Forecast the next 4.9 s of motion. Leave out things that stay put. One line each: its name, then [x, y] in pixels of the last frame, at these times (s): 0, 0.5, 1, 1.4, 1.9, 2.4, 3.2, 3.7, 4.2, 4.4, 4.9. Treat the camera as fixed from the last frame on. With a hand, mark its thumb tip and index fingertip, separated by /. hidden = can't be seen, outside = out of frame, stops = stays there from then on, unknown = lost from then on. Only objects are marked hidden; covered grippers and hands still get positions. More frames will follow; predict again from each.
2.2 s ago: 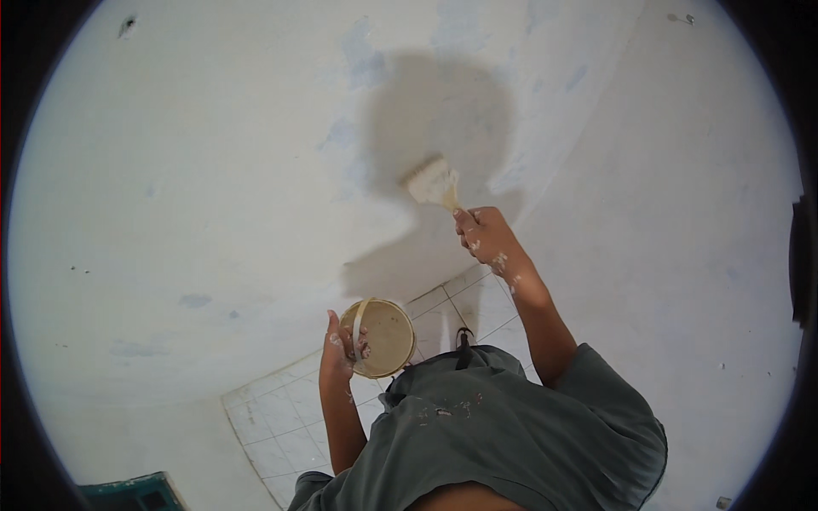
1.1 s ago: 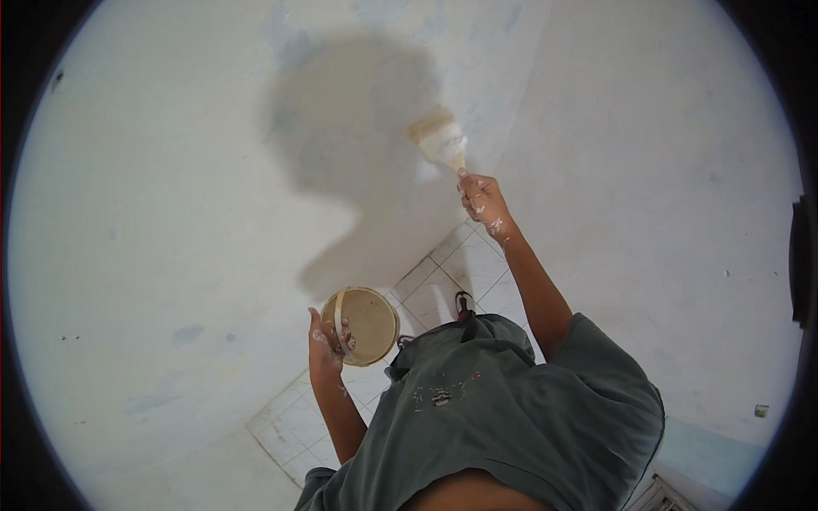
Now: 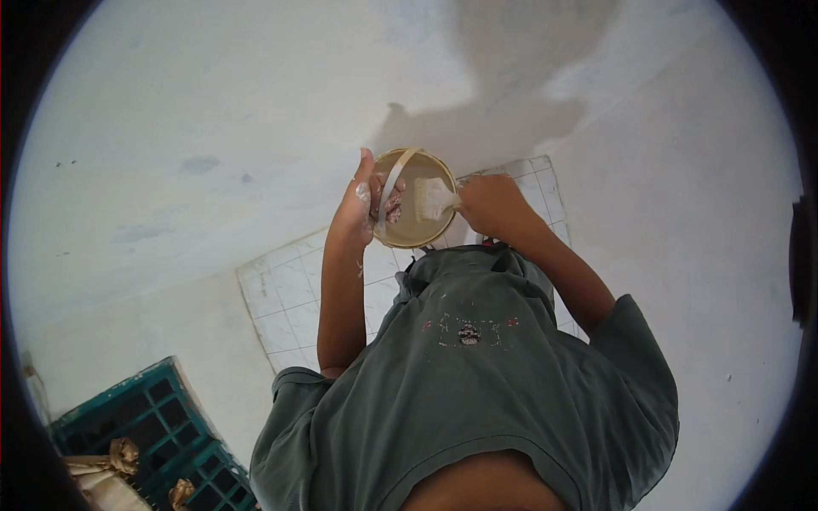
wide paintbrush with pale handle: [436, 198] [433, 202] [430, 206] [466, 202] [558, 182] [578, 124] [566, 131] [546, 136] [553, 139] [552, 144] [559, 147]
small paint bucket with handle: [412, 198] [411, 202] [411, 201] [409, 202] [422, 202] [409, 213] [437, 212] [425, 206] [433, 209] stops
left hand: [359, 147]/[400, 188] [366, 144]/[411, 188] [371, 142]/[409, 192] [373, 141]/[411, 187] [383, 141]/[423, 172] [347, 170]/[385, 199] stops
right hand: [463, 205]/[470, 200] [431, 196]/[432, 194] [440, 201]/[440, 193] [504, 222]/[512, 211] [571, 234]/[544, 237] [584, 156]/[568, 167] [576, 156]/[567, 174] [562, 161]/[553, 180] [568, 168]/[557, 187] stops

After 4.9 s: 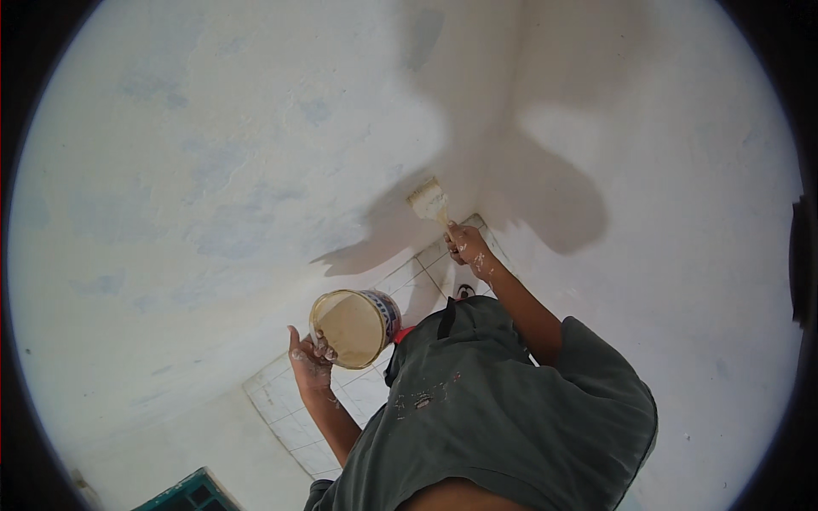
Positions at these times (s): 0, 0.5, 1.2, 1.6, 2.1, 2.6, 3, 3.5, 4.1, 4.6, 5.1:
wide paintbrush with pale handle: [432, 204] [436, 199] [444, 201] [453, 204] [458, 201] [447, 193] [452, 168] [453, 203] [475, 207] [480, 178] [470, 180]
right hand: [451, 221]/[450, 242] [456, 222]/[454, 243] [461, 220]/[457, 243] [467, 220]/[462, 240] [468, 219]/[465, 236] [459, 218]/[457, 238] [467, 206]/[462, 233] [463, 216]/[463, 236] [485, 216]/[486, 231] [489, 206]/[479, 221] [492, 207]/[493, 232]

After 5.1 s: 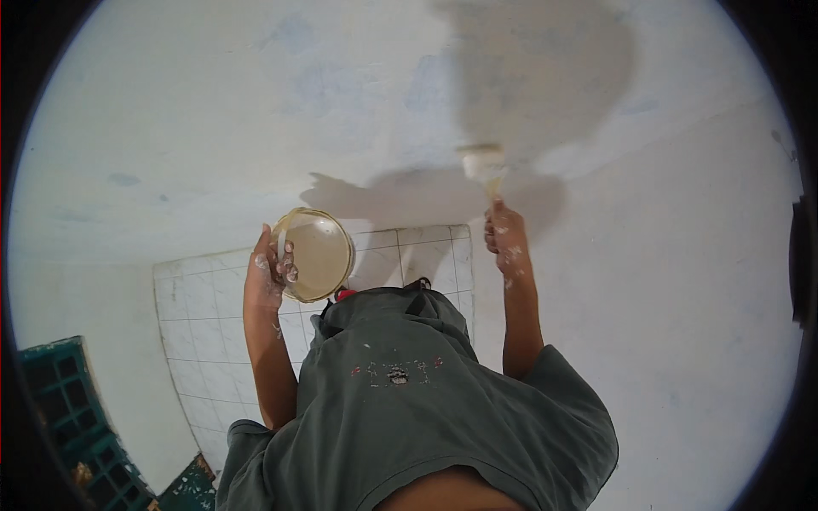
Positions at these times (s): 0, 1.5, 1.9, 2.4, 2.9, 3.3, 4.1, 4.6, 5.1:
wide paintbrush with pale handle: [486, 166] [515, 183] [405, 241] [388, 236] [373, 232] [469, 191] [541, 104] [738, 62] [650, 69]
small paint bucket with handle: [312, 255] [331, 240] [344, 269] [340, 282] [314, 273] [319, 264] [339, 259] [333, 264] [345, 264]
left hand: [265, 224]/[287, 244] [287, 185]/[324, 210] [306, 201]/[347, 241] [313, 197]/[360, 248] [264, 219]/[316, 246] [269, 213]/[313, 242] [290, 204]/[330, 230] [298, 211]/[322, 240] [300, 210]/[334, 241]
right hand: [495, 197]/[486, 220] [544, 213]/[540, 235] [458, 240]/[463, 219] [363, 256]/[353, 244] [436, 211]/[436, 209] [500, 244]/[480, 244] [641, 178]/[648, 138] unknown

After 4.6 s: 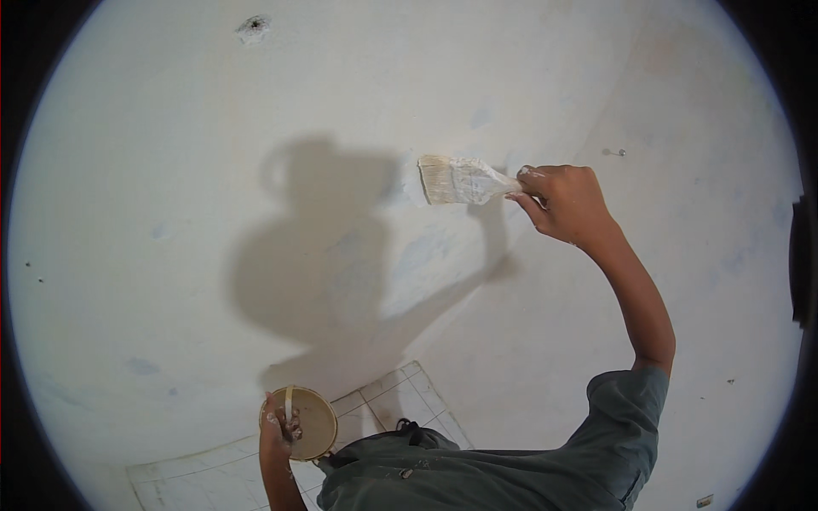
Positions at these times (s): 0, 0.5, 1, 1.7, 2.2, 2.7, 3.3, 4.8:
wide paintbrush with pale handle: [467, 181] [417, 234] [425, 230] [439, 186] [413, 212] [371, 275] [397, 289] [400, 335]
left hand: [264, 392]/[287, 409] [264, 392]/[295, 408] [270, 394]/[291, 414] [270, 395]/[295, 415] [266, 394]/[296, 406] [263, 399]/[289, 407] [288, 387]/[302, 399] [294, 387]/[309, 397]
right hand: [520, 195]/[534, 194] [478, 241]/[486, 231] [491, 243]/[495, 224] [490, 222]/[495, 212] [457, 241]/[460, 231] [394, 305]/[397, 302] [407, 328]/[400, 336] [417, 356]/[413, 365]

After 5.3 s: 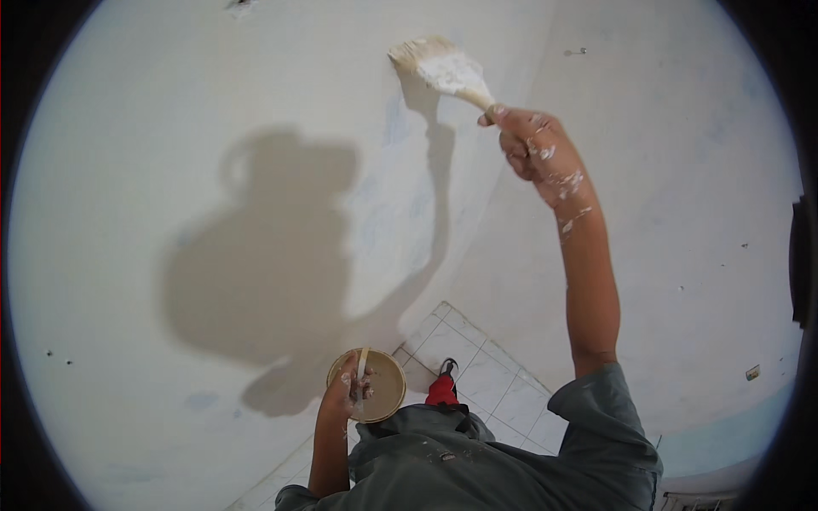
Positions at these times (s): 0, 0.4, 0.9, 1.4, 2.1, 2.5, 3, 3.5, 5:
wide paintbrush with pale handle: [447, 72] [399, 273] [424, 129] [386, 283] [419, 111] [411, 196] [402, 341] [387, 409] [591, 291]
small paint bucket with handle: [367, 385] [364, 387] [370, 386] [364, 385] [372, 384] [376, 378] [359, 390] [378, 425] [401, 395]
left hand: [350, 352]/[365, 359] [354, 348]/[366, 360] [354, 350]/[368, 358] [354, 352]/[366, 363] [347, 356]/[363, 359] [339, 365]/[354, 367] [307, 364]/[339, 366] [321, 351]/[381, 392] [327, 353]/[362, 381]
right hand: [502, 114]/[490, 131] [427, 288]/[426, 297] [472, 153]/[464, 171] [410, 300]/[411, 311] [465, 145]/[455, 161] [442, 217]/[433, 232] [443, 327]/[441, 322] [399, 397]/[395, 392] [586, 359]/[567, 341]

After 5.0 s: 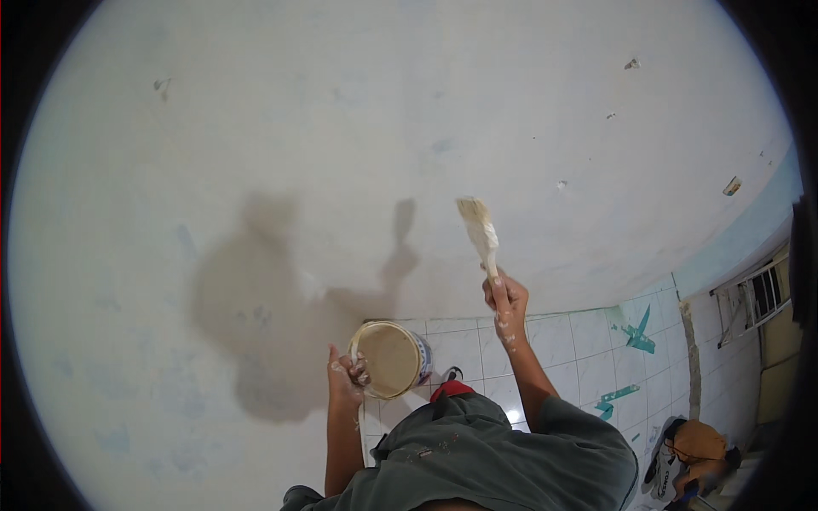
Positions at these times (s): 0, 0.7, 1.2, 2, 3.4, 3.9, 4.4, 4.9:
wide paintbrush with pale handle: [481, 231] [448, 183] [429, 245] [294, 199] [259, 134] [228, 108] [195, 80] outside
small paint bucket with handle: [389, 359] [368, 367] [375, 360] [349, 385] [368, 395] [369, 376] [367, 392] [337, 350]
left hand: [326, 343]/[356, 356] [321, 318]/[354, 337] [339, 313]/[364, 336] [308, 374]/[338, 376] [327, 405]/[339, 399] [326, 389]/[337, 378] [325, 392]/[339, 388] [286, 349]/[299, 344]
right hand: [496, 277]/[482, 271] [489, 225]/[490, 202] [503, 263]/[488, 242] [323, 206]/[328, 217] [299, 124]/[306, 128] outside [236, 81]/[243, 77] outside

